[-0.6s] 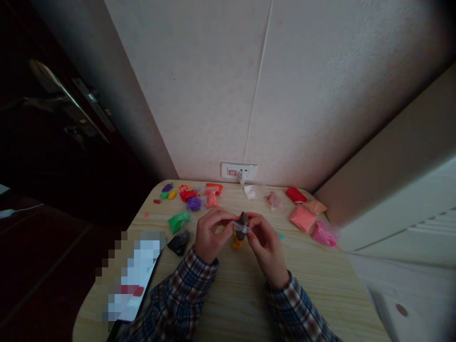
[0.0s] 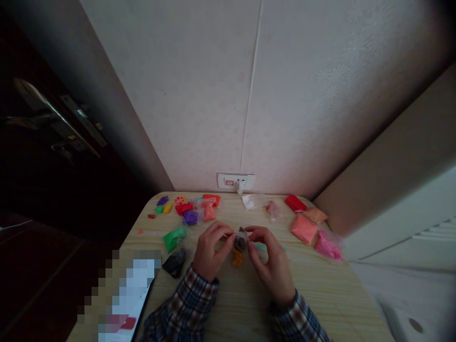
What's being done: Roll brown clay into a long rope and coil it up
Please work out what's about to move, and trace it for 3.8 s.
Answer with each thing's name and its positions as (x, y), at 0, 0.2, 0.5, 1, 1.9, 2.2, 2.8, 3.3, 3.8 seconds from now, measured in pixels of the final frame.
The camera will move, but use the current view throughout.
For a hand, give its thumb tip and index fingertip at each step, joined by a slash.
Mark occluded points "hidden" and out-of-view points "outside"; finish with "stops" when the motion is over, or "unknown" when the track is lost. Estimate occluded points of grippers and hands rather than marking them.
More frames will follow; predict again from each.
brown clay: (242, 240) (239, 240) (243, 244) (242, 246) (239, 240) (242, 242) (246, 245) (243, 250) (256, 267)
clear plastic wrapper: (242, 237) (238, 239) (242, 243) (242, 244) (238, 237) (241, 238) (244, 240) (242, 244) (253, 259)
left hand: (234, 235)/(237, 237) (232, 236)/(235, 238) (238, 241)/(238, 236) (233, 244)/(238, 238) (228, 236)/(235, 231) (230, 237)/(238, 234) (235, 239)/(241, 235) (234, 239)/(240, 239) (245, 254)/(254, 257)
right hand: (249, 244)/(248, 242) (247, 248)/(243, 245) (252, 249)/(244, 248) (252, 245)/(251, 256) (243, 245)/(245, 244) (250, 242)/(249, 246) (253, 239)/(252, 242) (253, 243)/(252, 247) (263, 263)/(262, 267)

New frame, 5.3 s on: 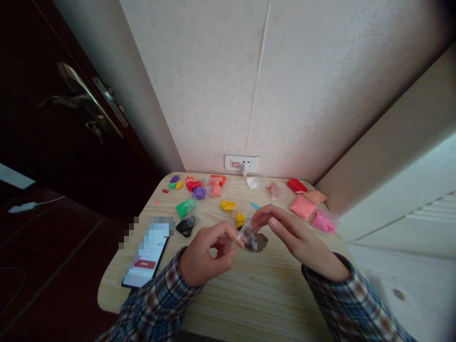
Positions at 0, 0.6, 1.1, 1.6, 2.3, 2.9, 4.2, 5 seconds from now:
brown clay: (256, 243) (247, 233) (253, 247) (252, 228) (243, 236) (228, 219) (242, 221) (239, 226)
clear plastic wrapper: (247, 238) (240, 229) (246, 244) (243, 225) (235, 234) (221, 216) (237, 219) (235, 223)
yellow clay lump: (240, 220) (240, 220) (240, 220) (240, 220) (240, 220) (249, 214) (253, 213) (249, 224)
left hand: (237, 256)/(239, 251) (238, 230)/(233, 240) (237, 239)/(235, 251) (242, 228)/(235, 234) (222, 226)/(219, 236) (219, 211)/(212, 221) (237, 216)/(230, 222) (232, 214)/(229, 224)
right hand: (264, 224)/(252, 228) (245, 240)/(254, 250) (263, 246)/(259, 259) (245, 237)/(254, 213) (242, 245)/(240, 236) (248, 221)/(246, 211) (257, 211)/(250, 201) (237, 231)/(238, 233)

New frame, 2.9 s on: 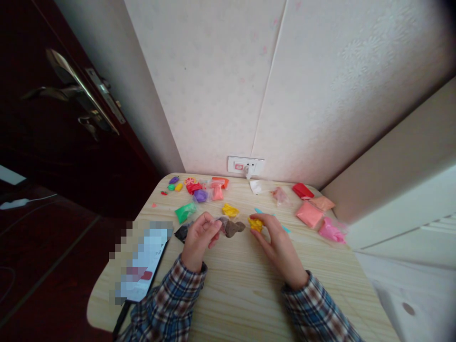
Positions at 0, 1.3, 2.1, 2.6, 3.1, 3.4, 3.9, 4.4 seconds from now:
brown clay: (232, 228) (247, 231) (244, 235) (244, 239) (238, 234) (246, 250) (239, 240) (242, 244)
clear plastic wrapper: (224, 225) (242, 228) (240, 232) (242, 236) (231, 228) (241, 237) (232, 235) (236, 236)
yellow clay lump: (255, 224) (261, 225) (256, 237) (255, 242) (257, 239) (259, 246) stops
left hand: (223, 220)/(214, 230) (241, 225)/(233, 231) (236, 222)/(232, 233) (239, 225)/(234, 238) (226, 213)/(222, 227) (243, 229)/(232, 240) (235, 216)/(226, 228) (237, 219)/(235, 229)
right hand: (253, 229)/(250, 219) (263, 220)/(255, 208) (241, 241)/(242, 243) (235, 245)/(240, 250) (240, 239)/(241, 245) (236, 247)/(239, 250) (239, 244)/(240, 244) (245, 236)/(241, 234)

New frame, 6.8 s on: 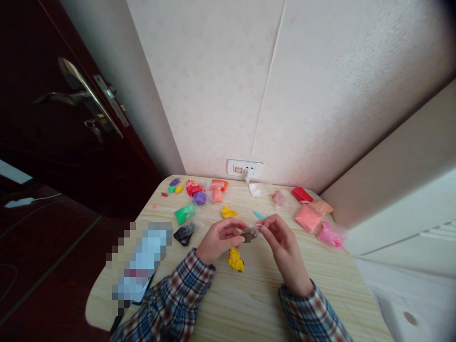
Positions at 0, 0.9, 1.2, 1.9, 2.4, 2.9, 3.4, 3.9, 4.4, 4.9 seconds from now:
brown clay: (248, 236) (241, 254) (242, 254) (247, 241) (247, 239) (244, 248) (233, 234) (232, 231) (243, 229) (242, 242)
clear plastic wrapper: (254, 231) (241, 242) (246, 242) (254, 236) (255, 235) (261, 240) (272, 240) hidden hidden hidden
yellow clay lump: (236, 260) (220, 259) (224, 260) (224, 266) (222, 267) (220, 271) (220, 259) (227, 244) (249, 235) (250, 237)
left hand: (247, 241)/(245, 228) (243, 243)/(240, 227) (248, 242)/(244, 226) (250, 247)/(251, 233) (250, 243)/(251, 233) (254, 261)/(257, 253) (239, 231)/(243, 235) (230, 213)/(237, 214) (261, 244)/(256, 224) (250, 229)/(255, 235)
right hand: (260, 226)/(263, 232) (250, 241)/(249, 233) (246, 243)/(251, 244) (257, 232)/(262, 237) (260, 230)/(265, 235) (266, 229)/(270, 237) (273, 223)/(277, 225) (229, 251)/(237, 213) (259, 228)/(243, 218) (242, 244)/(235, 227)

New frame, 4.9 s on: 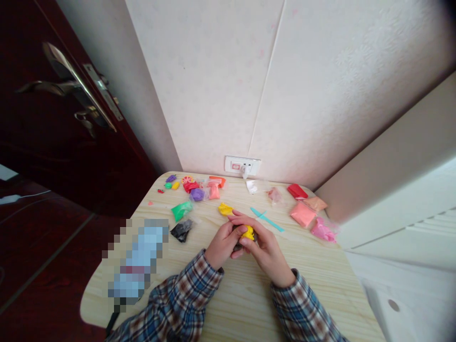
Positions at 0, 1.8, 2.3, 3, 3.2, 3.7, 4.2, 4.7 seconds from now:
brown clay: (240, 237) (246, 246) (250, 244) (252, 235) (254, 235) (258, 235) (265, 252) (254, 234)
yellow clay lump: (247, 233) (237, 230) (255, 228) (260, 223) (264, 222) (267, 227) (269, 256) (262, 235)
left hand: (248, 224)/(252, 230) (232, 199)/(255, 187) (260, 243)/(260, 215) (255, 236)/(256, 248) (253, 232)/(257, 247) (253, 231)/(258, 250) (267, 249)/(259, 264) (270, 252)/(265, 234)
right hand: (240, 239)/(232, 222) (234, 230)/(244, 192) (266, 213)/(246, 208) (258, 230)/(241, 221) (261, 226)/(249, 219) (267, 221)/(257, 211) (287, 209)/(270, 220) (289, 213)/(270, 208)

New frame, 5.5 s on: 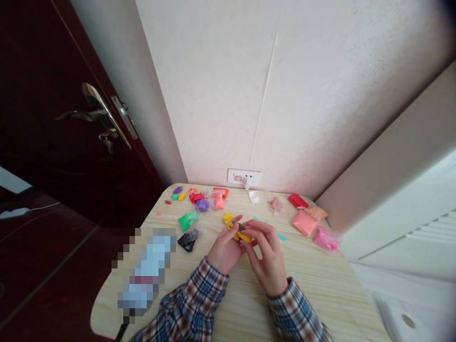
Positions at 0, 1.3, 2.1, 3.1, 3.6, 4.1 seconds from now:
brown clay: (242, 230) hidden (256, 256) (257, 233) (255, 241) (261, 238)
yellow clay lump: (241, 236) (257, 268) (261, 237) (253, 229) (253, 230) (254, 225)
left hand: (238, 222)/(241, 217) (279, 280)/(269, 280) (254, 244)/(262, 266) (251, 238)/(262, 221) (243, 233)/(260, 208) (270, 243)/(270, 221)
right hand: (245, 242)/(240, 233) (259, 228)/(249, 244) (253, 237)/(244, 240) (255, 210)/(251, 188) (265, 221)/(257, 186) (282, 216)/(255, 195)

